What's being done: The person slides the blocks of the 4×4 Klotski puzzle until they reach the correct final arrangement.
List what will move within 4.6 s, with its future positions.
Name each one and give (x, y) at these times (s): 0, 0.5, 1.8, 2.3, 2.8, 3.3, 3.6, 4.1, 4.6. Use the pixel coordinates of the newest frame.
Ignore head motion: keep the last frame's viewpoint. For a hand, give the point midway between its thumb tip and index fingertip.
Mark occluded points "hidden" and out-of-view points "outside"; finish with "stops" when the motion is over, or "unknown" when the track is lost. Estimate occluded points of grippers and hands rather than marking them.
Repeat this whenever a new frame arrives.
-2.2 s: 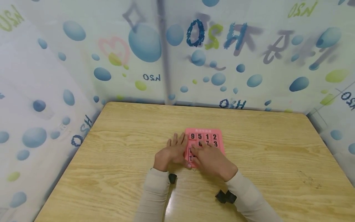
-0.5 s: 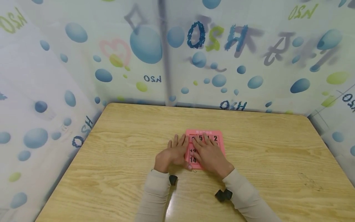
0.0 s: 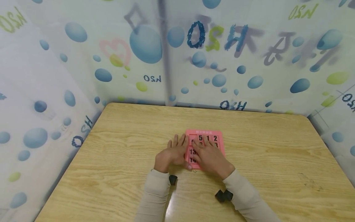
pink number 5 tile: (200, 138) (200, 138) (200, 138) (200, 138) (196, 138) (194, 137) stops
right hand: (189, 150) (191, 149) (195, 145) (194, 145) (190, 145) (188, 145) (196, 143) (203, 145) (200, 146)

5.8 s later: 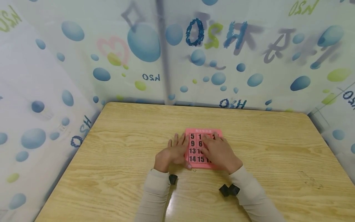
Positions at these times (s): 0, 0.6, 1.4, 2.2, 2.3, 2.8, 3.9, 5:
right hand: (199, 143) (209, 146) (203, 145) (206, 147) (209, 149) (211, 152) (210, 145) (212, 156)

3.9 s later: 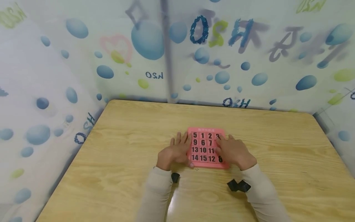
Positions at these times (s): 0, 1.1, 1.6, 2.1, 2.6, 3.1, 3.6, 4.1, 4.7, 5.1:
pink number 8 tile: (220, 159) (220, 159) (220, 159) (220, 159) (221, 158) (220, 154) stops
right hand: (213, 144) (215, 155) (215, 151) (215, 155) (217, 169) (216, 165) (216, 160) (211, 164) (214, 168) (217, 168)

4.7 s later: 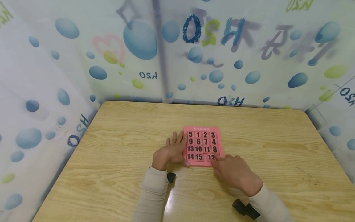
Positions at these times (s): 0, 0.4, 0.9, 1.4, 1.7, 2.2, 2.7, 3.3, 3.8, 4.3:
pink number 15 tile: (199, 157) (199, 157) (199, 157) (199, 157) (199, 157) (204, 157) (207, 157) (207, 157) (207, 157) hidden
right hand: (209, 167) (212, 167) (211, 166) (195, 167) (196, 167) (200, 167) (203, 166) (188, 168) (194, 166) (193, 161)

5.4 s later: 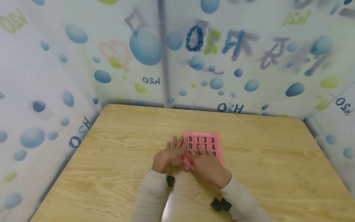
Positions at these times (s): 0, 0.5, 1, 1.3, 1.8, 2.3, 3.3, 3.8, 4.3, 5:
pink number 9 tile: (191, 146) (191, 146) (191, 146) (190, 146) (190, 148) (190, 151) stops
pink number 13 tile: (190, 154) (190, 156) (190, 161) stops
right hand: (184, 160) (184, 163) (185, 167) (185, 154) (185, 154) (185, 156) (185, 159) (187, 154) (186, 144) (186, 151)

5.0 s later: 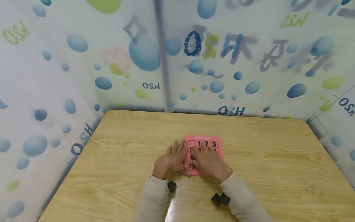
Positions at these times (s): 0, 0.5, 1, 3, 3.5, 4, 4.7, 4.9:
pink number 1 tile: (199, 144) (199, 143) (199, 143) (192, 143) stops
right hand: (188, 156) (193, 149) (193, 151) (201, 151) (200, 153) (198, 152) (194, 152) (194, 152)

